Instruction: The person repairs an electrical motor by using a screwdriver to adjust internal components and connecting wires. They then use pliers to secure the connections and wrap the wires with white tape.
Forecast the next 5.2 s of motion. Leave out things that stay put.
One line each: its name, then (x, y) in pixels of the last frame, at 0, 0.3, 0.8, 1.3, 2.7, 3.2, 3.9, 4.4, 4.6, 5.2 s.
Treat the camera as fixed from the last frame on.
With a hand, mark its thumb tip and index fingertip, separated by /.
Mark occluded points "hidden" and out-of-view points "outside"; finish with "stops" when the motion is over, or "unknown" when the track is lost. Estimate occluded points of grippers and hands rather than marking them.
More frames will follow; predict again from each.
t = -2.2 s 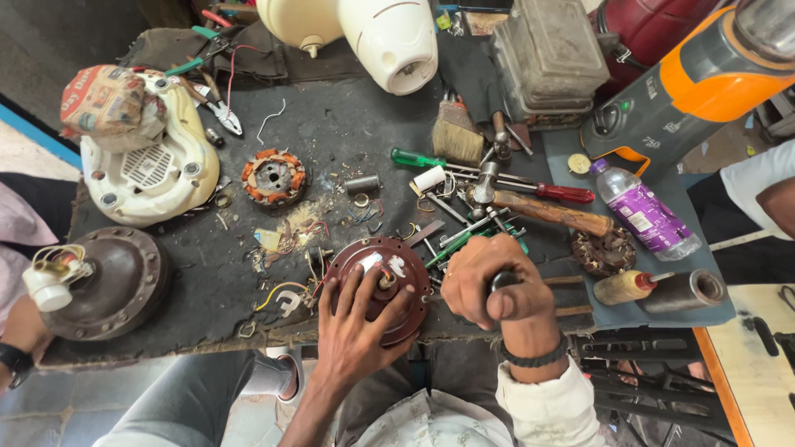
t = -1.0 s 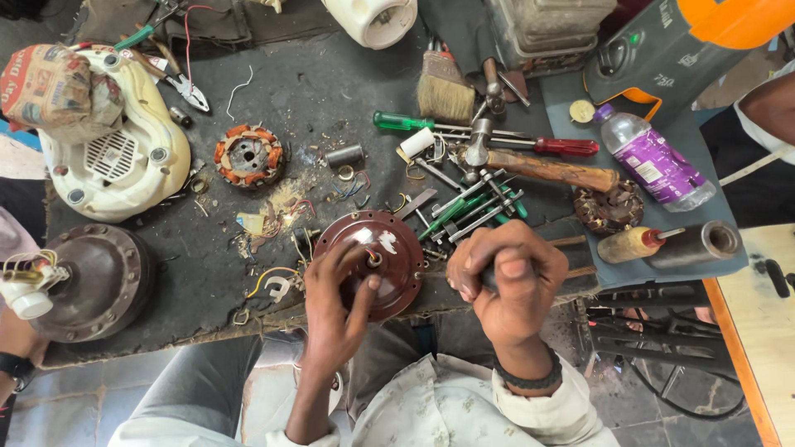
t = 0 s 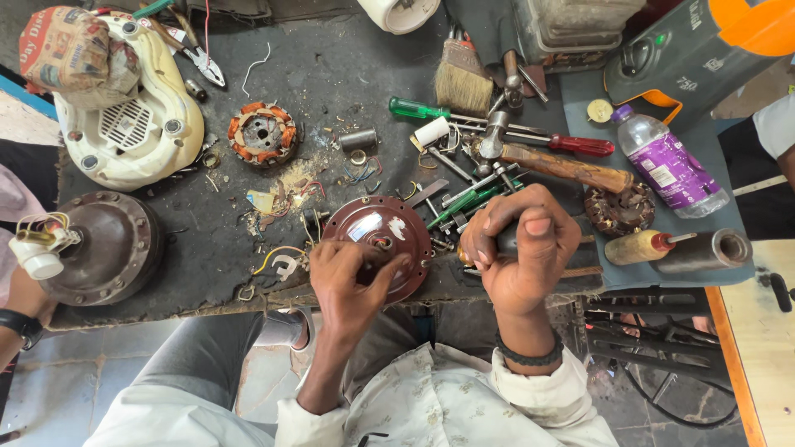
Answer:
black and amber handled screwdriver: (494, 248) (523, 266) (549, 311) (566, 349) (699, 322) (541, 278) (515, 277) (490, 178) (423, 159) (370, 146)
left hand: (402, 260)/(381, 260) (469, 304)/(460, 279) (508, 318)/(505, 297) (516, 348)/(509, 326) (343, 246)/(373, 245) (406, 227)/(399, 212) (407, 228)/(416, 215) (394, 251)/(375, 227) (417, 270)/(350, 211) (411, 248)/(353, 186)
right hand: (541, 222)/(498, 230) (677, 261)/(606, 255) (770, 309)/(668, 311) outside/(719, 364) outside outside/(688, 309) (744, 366)/(637, 327) (709, 132)/(580, 155) (489, 59)/(455, 109) (403, 55)/(353, 80)

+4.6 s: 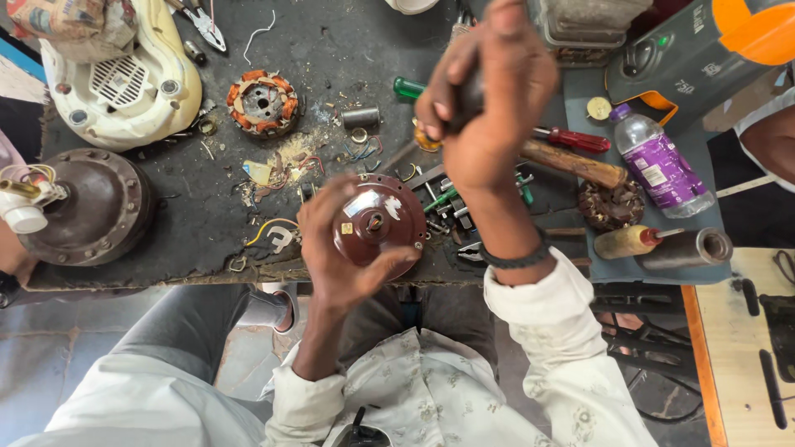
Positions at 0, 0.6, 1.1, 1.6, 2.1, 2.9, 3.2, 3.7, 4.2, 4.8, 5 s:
black and amber handled screwdriver: (432, 133) (378, 115) (364, 119) (360, 133) (352, 134) (362, 63) (429, 143) (481, 214) (460, 227) (454, 249) (518, 276)
left hand: (415, 251)/(351, 185) (409, 229)/(353, 162) (406, 225)/(351, 164) (409, 226)/(354, 166) (404, 225)/(350, 163) (402, 219)/(350, 160) (400, 208)/(318, 182) (379, 232)/(376, 201) (396, 222)/(382, 214) (393, 217)/(378, 215) (398, 221)/(375, 197)
right hand: (512, 26)/(468, 82) (421, 16)/(364, 43) (348, 64)/(346, 45) (309, 92)/(319, 116) (299, 70)/(336, 122) (317, 30)/(329, 78) (521, 50)/(491, 94) (572, 137)/(545, 184) (520, 170)/(508, 215) (502, 248)/(486, 252) (487, 323)/(491, 314)

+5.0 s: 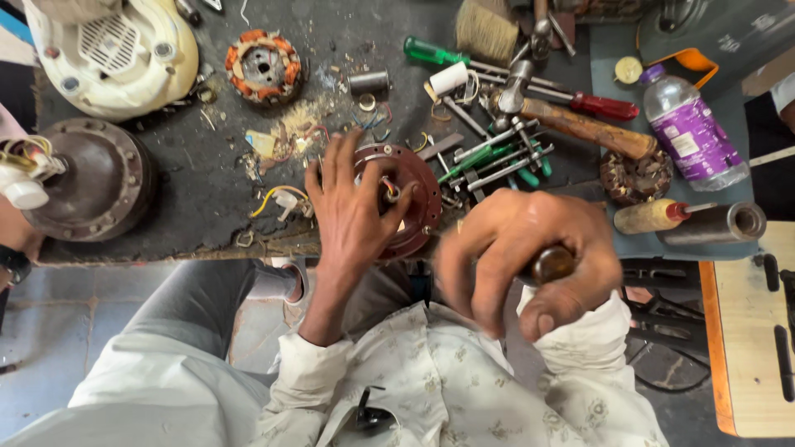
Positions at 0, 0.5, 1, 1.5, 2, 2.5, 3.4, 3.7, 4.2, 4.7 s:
black and amber handled screwdriver: (544, 262) (484, 244) (490, 232) (430, 107) (411, 98) (413, 84) (406, 97) (415, 90) (516, 220) (531, 225)
left hand: (405, 191)/(381, 165) (408, 186)/(393, 147) (406, 185)/(381, 132) (406, 183)/(388, 137) (406, 183)/(387, 138) (406, 184)/(382, 129) (406, 183)/(386, 137) (405, 182)/(380, 132) (492, 257)/(486, 201) (406, 249)/(421, 245)
right hand: (509, 315)/(509, 300) (516, 295)/(518, 290) (568, 198)/(542, 209) outside/(448, 66) (403, 11)/(425, 63) outside/(435, 48) (424, 50)/(434, 74) outside/(424, 46) (694, 239)/(665, 249) (794, 330)/(751, 339)

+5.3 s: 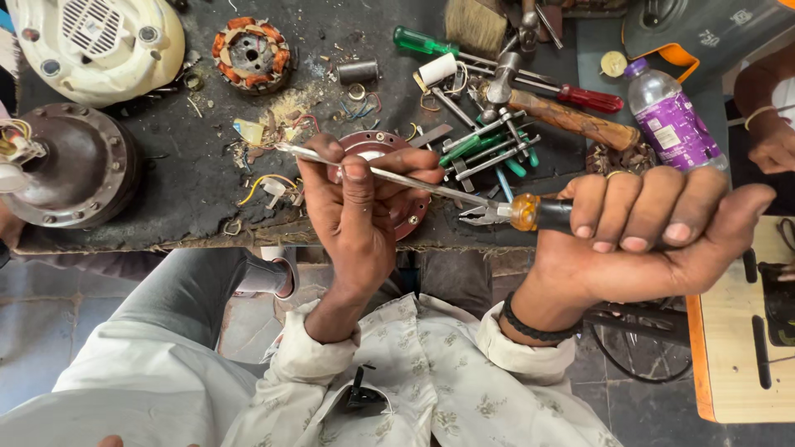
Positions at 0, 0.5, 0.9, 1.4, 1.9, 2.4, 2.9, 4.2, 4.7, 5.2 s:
black and amber handled screwdriver: (527, 212) (535, 241) (530, 235) (420, 89) (407, 80) (397, 89) (393, 86) (396, 82) (394, 98) (394, 98)
left hand: (353, 164)/(347, 152) (371, 171)/(381, 165) (410, 176)/(416, 165) (409, 194)/(356, 108) (414, 176)/(380, 122) (397, 171)/(370, 125) (390, 167)/(368, 124) (399, 196)/(392, 168) (385, 215)/(386, 198) (392, 193)/(375, 178)
right hand: (769, 207)/(671, 240) outside/(672, 302) (764, 358)/(671, 310) outside/(436, 32) outside/(409, 34) outside/(404, 59) outside/(384, 19) (413, 99)/(423, 84) (296, 289)/(212, 204) (447, 214)/(433, 201)

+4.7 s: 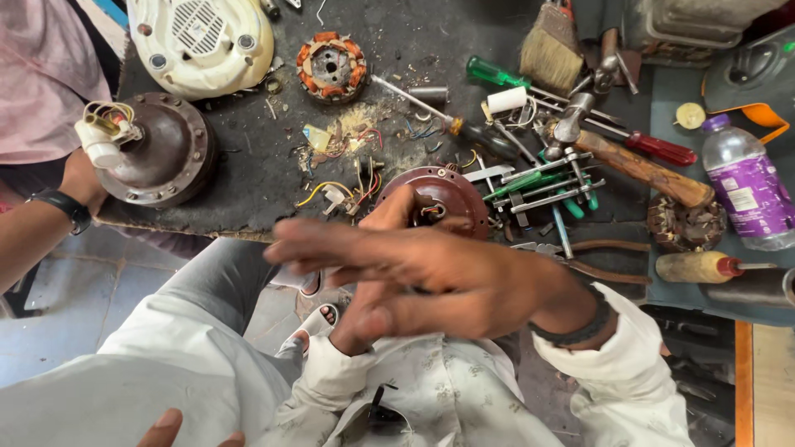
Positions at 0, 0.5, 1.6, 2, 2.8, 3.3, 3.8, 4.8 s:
left hand: (437, 250)/(440, 233) (448, 230)/(435, 213) (451, 233)/(451, 208) (461, 223)/(460, 208) (449, 215)/(453, 206) (449, 213)/(449, 204) (444, 209)/(444, 200) (443, 212)/(443, 209)
right hand: (369, 324)/(303, 228) (500, 261)/(487, 245) (465, 218)/(470, 212) (478, 212)/(478, 210) (462, 200)/(468, 200) (481, 203)/(482, 196) (478, 214)/(484, 208) (457, 226)/(464, 225)

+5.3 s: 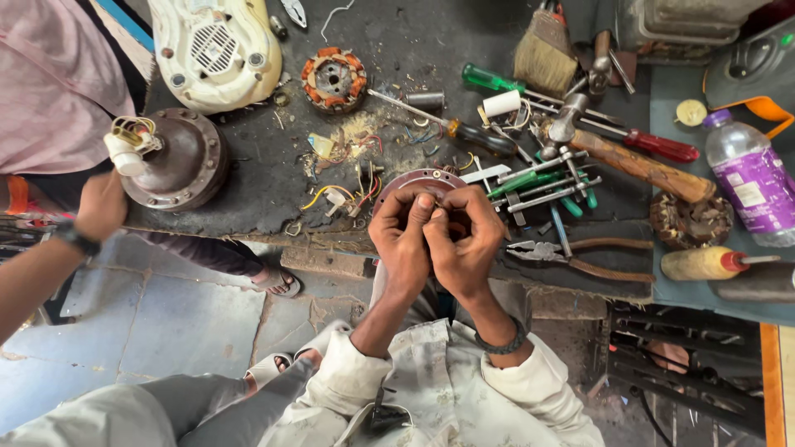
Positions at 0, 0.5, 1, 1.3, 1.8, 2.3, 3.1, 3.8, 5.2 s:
left hand: (426, 198)/(430, 197) (421, 199)/(425, 200) (434, 195)/(436, 194) (439, 197)/(440, 196) (435, 191)/(437, 192) (436, 194)/(438, 191) (432, 193)/(433, 193) (431, 194)/(433, 201) (402, 195)/(407, 192)
right hand: (436, 211)/(444, 209) (435, 214)/(440, 212) (453, 203)/(454, 207) (453, 202)/(456, 199) (464, 205)/(458, 185) (459, 191)/(448, 206) (447, 205)/(447, 197) (442, 217)/(444, 215) (584, 198)/(587, 195)

